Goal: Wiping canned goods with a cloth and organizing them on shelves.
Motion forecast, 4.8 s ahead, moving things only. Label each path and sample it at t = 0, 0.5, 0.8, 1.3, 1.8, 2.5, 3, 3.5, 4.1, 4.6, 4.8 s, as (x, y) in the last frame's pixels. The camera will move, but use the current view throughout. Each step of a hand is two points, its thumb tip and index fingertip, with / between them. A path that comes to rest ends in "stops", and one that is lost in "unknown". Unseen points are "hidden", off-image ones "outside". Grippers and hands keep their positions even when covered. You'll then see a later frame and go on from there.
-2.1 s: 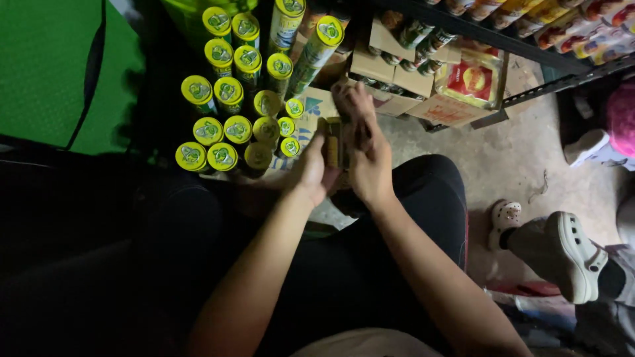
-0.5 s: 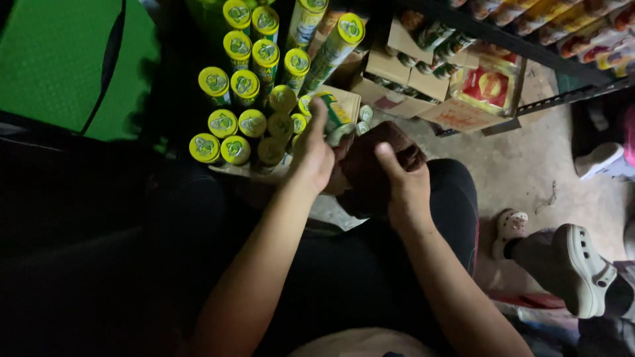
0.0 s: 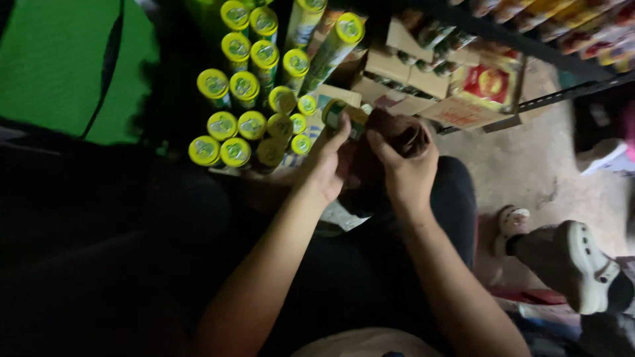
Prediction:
brown cloth: (379, 151) (368, 165) (367, 163) (370, 154) (373, 170) (394, 137) (384, 157) (395, 127) (377, 160) (371, 159) (372, 168)
green and yellow sardine can: (344, 118) (342, 120) (340, 123) (337, 118) (334, 109) (359, 123) (354, 128) (356, 130) (346, 121) (331, 130) (331, 129)
left hand: (341, 120)/(358, 121) (340, 122)/(353, 120) (339, 121)/(348, 119) (338, 119)/(348, 114) (353, 122)/(332, 92) (355, 141)/(369, 102) (357, 140)/(361, 106) (355, 142)/(366, 108) (347, 117)/(342, 103) (322, 114)/(338, 115) (317, 113)/(332, 112)
right hand: (366, 140)/(381, 130) (360, 151)/(374, 145) (357, 150)/(370, 144) (361, 145)/(377, 136) (366, 154)/(375, 145) (390, 143)/(394, 125) (371, 137)/(383, 128) (380, 122)/(395, 107) (391, 136)/(394, 129) (389, 135)/(385, 129) (378, 136)/(374, 138)

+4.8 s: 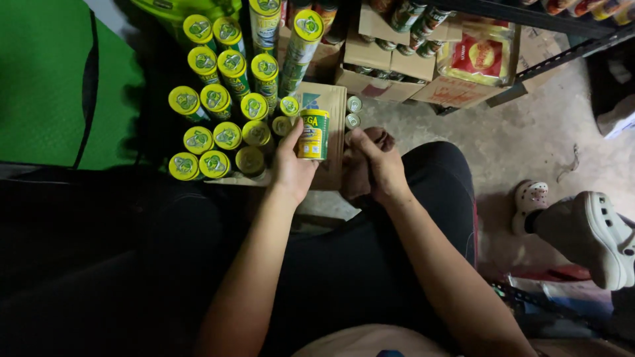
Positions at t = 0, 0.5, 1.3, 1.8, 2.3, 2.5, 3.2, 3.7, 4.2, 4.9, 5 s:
brown cloth: (359, 167) (356, 169) (345, 185) (370, 168) outside outside (393, 54) (301, 164) (321, 175) (346, 127) (304, 148)
green and yellow sardine can: (314, 135) (323, 139) (319, 158) (355, 113) outside outside hidden hidden hidden hidden hidden
green and yellow sardine can: (280, 153) (280, 153) (280, 153) hidden hidden hidden hidden (286, 158) (293, 155) (322, 150) (307, 162)
left hand: (297, 121)/(313, 118) (310, 129)/(317, 123) (298, 143)/(301, 142) (344, 135)/(334, 112) outside outside (326, 55)/(333, 19) (303, 190)/(291, 170) (303, 184)/(278, 157) (307, 137)/(325, 139) (303, 143)/(322, 138)
right hand: (359, 134)/(357, 136) (346, 141)/(341, 129) (329, 162)/(327, 162) (357, 134)/(354, 123) outside outside (392, 7)/outside (288, 171)/(290, 142) (293, 164)/(299, 149) (346, 134)/(351, 106) (313, 172)/(311, 129)

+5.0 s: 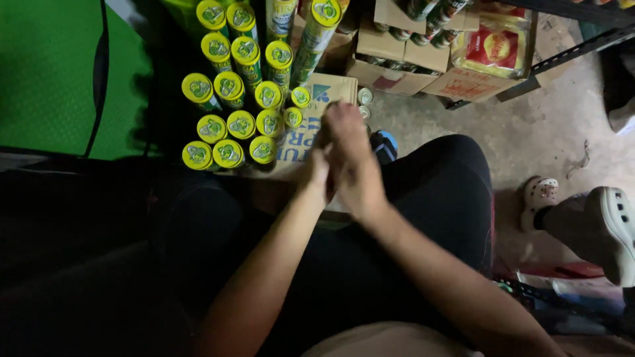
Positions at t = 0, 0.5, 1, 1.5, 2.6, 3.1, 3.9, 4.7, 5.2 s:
brown cloth: (331, 129) (318, 131) (314, 132) (319, 132) (338, 163) (366, 155) (364, 145) (360, 160) (346, 143)
green and yellow sardine can: (325, 149) hidden hidden hidden (307, 110) (328, 117) (322, 118) (320, 116) (329, 124)
left hand: (325, 127)/(343, 124) (317, 127)/(335, 114) (302, 115)/(334, 108) (315, 115)/(338, 108) (298, 105)/(326, 112) (333, 117)/(332, 108) (321, 114)/(326, 112) (333, 121)/(311, 99) (321, 127)/(333, 108)
right hand: (339, 154)/(340, 109) (324, 155)/(333, 114) (326, 158)/(331, 115) (324, 158)/(330, 118) (345, 159)/(344, 129) (358, 139)/(366, 124) (349, 137)/(360, 123) (355, 148)/(357, 141) (337, 145)/(345, 128)

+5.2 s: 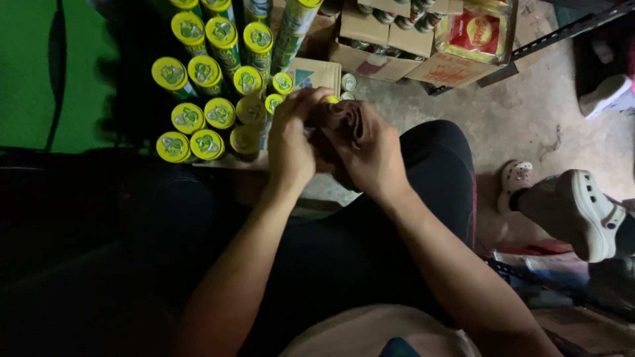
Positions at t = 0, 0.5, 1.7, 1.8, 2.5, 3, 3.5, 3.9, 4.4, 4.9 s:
brown cloth: (339, 131) (356, 119) (375, 133) (392, 132) (363, 154) (361, 156) (380, 131) outside outside outside
green and yellow sardine can: (321, 111) (332, 129) (334, 117) (329, 115) (330, 127) (336, 131) (369, 99) hidden hidden hidden
left hand: (313, 115)/(326, 94) (329, 131)/(333, 102) (330, 135)/(336, 96) (333, 133)/(332, 92) (346, 136)/(308, 102) (334, 144)/(320, 111) (360, 119)/(352, 75) unknown
right hand: (330, 134)/(339, 116) (348, 114)/(354, 101) (371, 125)/(366, 116) (400, 115)/(388, 112) (351, 131)/(348, 120) (347, 131)/(348, 133) (364, 120)/(368, 102) unknown

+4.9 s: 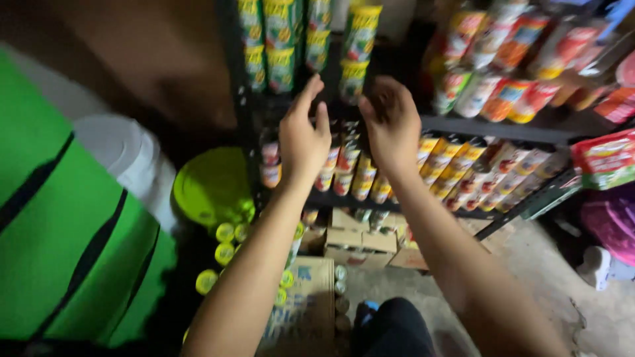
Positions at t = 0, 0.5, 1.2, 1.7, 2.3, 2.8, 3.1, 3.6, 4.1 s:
brown cloth: (382, 107) (329, 339) (314, 333) (336, 348) (308, 318) (311, 318) (317, 294) stops
green and yellow sardine can: (279, 297) (279, 297) (279, 297) (297, 335) (300, 332) (312, 329) (319, 327) (316, 327) (316, 322)
left hand: (326, 105)/(317, 77) (302, 329)/(308, 315) outside/(307, 348) outside/(297, 330) (316, 323)/(329, 316) (301, 352)/(316, 347) (315, 325)/(332, 318) (317, 326)/(330, 318) (313, 318)/(335, 321)
right hand: (359, 104)/(374, 86) (315, 331)/(320, 314) (311, 340)/(295, 307) (320, 346)/(315, 323) (313, 339)/(314, 299) (310, 346)/(307, 313) (323, 326)/(314, 295) (322, 331)/(316, 299) (324, 326)/(322, 292)

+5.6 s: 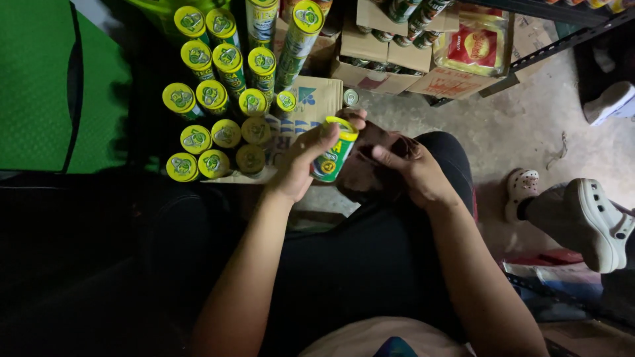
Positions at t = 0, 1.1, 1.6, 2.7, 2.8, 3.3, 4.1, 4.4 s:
brown cloth: (375, 164) (370, 121) (380, 117) (361, 141) (356, 150) (358, 143) (318, 134) (326, 165)
green and yellow sardine can: (334, 150) (358, 178) (366, 185) (333, 144) (314, 138) (332, 162) (315, 151) (306, 124)
left hand: (331, 128)/(358, 122) (384, 194)/(369, 164) (384, 198)/(368, 170) (348, 149)/(337, 125) (341, 138)/(325, 122) (356, 159)/(346, 142) (311, 126)/(325, 116) (285, 115)/(321, 111)
right hand: (376, 151)/(371, 142) (390, 147)/(378, 134) (396, 136)/(386, 127) (365, 149)/(360, 123) (361, 153)/(356, 134) (367, 132)/(352, 134) (326, 162)/(313, 130) (331, 168)/(328, 138)

